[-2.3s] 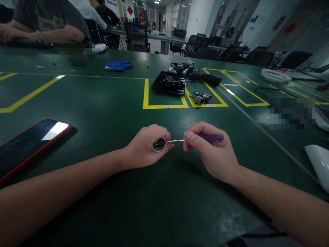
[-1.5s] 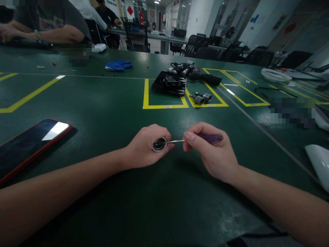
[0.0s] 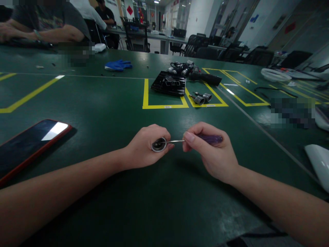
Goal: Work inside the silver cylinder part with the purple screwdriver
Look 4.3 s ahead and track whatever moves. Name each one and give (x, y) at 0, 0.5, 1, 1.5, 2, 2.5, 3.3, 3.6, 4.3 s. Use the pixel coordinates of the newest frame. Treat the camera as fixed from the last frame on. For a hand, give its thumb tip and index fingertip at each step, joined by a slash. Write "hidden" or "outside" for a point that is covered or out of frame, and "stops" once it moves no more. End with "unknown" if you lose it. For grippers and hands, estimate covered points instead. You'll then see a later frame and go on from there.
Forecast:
purple-handled screwdriver: (199, 139) (200, 143) (199, 143) (200, 144) (200, 145) (201, 147) (199, 150) (198, 150) (199, 153)
right hand: (185, 137)/(187, 143) (184, 142)/(187, 148) (183, 143)/(186, 149) (184, 142)/(187, 149) (183, 144)/(186, 150) (185, 148)/(188, 155) (184, 150)/(186, 156) (183, 152)/(184, 157) (184, 156)/(186, 159)

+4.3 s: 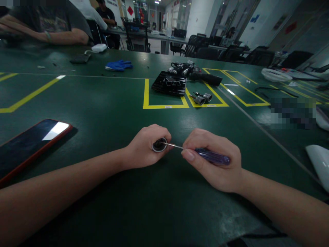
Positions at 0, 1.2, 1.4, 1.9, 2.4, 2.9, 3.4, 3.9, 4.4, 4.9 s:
purple-handled screwdriver: (199, 153) (200, 159) (194, 164) (194, 159) (199, 165) (199, 151) (198, 157) (197, 162) (199, 155) (202, 153)
right hand: (185, 156)/(186, 159) (184, 161)/(185, 163) (181, 166)/(181, 167) (180, 160)/(183, 164) (184, 165)/(187, 171) (182, 151)/(188, 158) (182, 157)/(187, 164) (182, 161)/(185, 168) (183, 155)/(188, 162) (187, 153)/(192, 161)

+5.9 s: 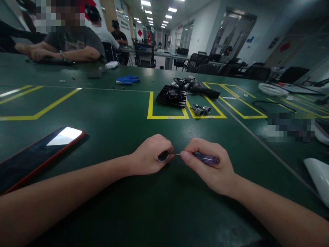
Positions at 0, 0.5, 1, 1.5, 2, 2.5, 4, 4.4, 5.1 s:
purple-handled screwdriver: (196, 156) (196, 155) (193, 164) (197, 155) (196, 155) (192, 150) (196, 167) (200, 166) (193, 168)
right hand: (183, 155)/(187, 163) (183, 155)/(187, 163) (179, 165)/(184, 167) (184, 150)/(190, 163) (184, 149)/(188, 164) (185, 144)/(186, 154) (185, 168)/(187, 174) (191, 164)/(194, 175) (181, 168)/(182, 174)

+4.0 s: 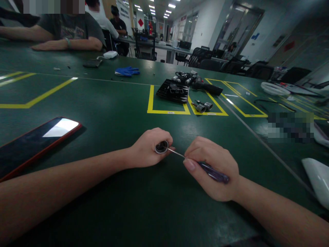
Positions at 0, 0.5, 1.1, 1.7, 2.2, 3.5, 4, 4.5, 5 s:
purple-handled screwdriver: (198, 164) (204, 163) (195, 165) (200, 169) (197, 172) (199, 172) (197, 171) (202, 172) (208, 162)
silver cylinder part: (161, 147) (161, 147) (161, 147) (161, 147) (162, 149) (162, 148) (162, 148) (157, 135) (145, 85)
left hand: (173, 149)/(167, 151) (173, 150)/(167, 150) (173, 150)/(166, 150) (173, 149)/(167, 150) (173, 151)/(168, 152) (174, 150)/(168, 151) (174, 151)/(168, 151) (173, 136)/(164, 135) (156, 87)/(149, 88)
right hand: (187, 164)/(189, 171) (193, 161)/(197, 172) (183, 165)/(184, 171) (188, 169)/(190, 176) (184, 172)/(187, 178) (187, 172)/(188, 178) (185, 171)/(186, 176) (191, 171)/(192, 176) (198, 164)/(199, 168)

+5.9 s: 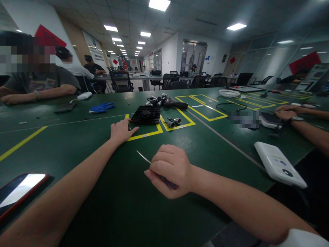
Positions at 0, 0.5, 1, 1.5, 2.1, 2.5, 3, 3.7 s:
purple-handled screwdriver: (158, 173) (150, 173) (144, 172) (144, 173) (146, 174) (171, 169) (172, 161) (163, 177)
silver cylinder part: (170, 124) (170, 124) (170, 124) (170, 124) (173, 124) (161, 135) (138, 169) (143, 172)
left hand: (139, 127)/(130, 121) (138, 127)/(134, 122) (135, 127)/(127, 119) (134, 128)/(128, 122) (171, 126)/(173, 124) (162, 140)/(161, 132) (146, 171)/(147, 164) (146, 174)/(147, 169)
right hand: (148, 176)/(155, 177) (144, 190)/(153, 187) (143, 198)/(152, 191) (143, 198)/(153, 191) (143, 198)/(153, 190) (160, 171)/(162, 176) (162, 154)/(166, 166) (153, 174)/(157, 186)

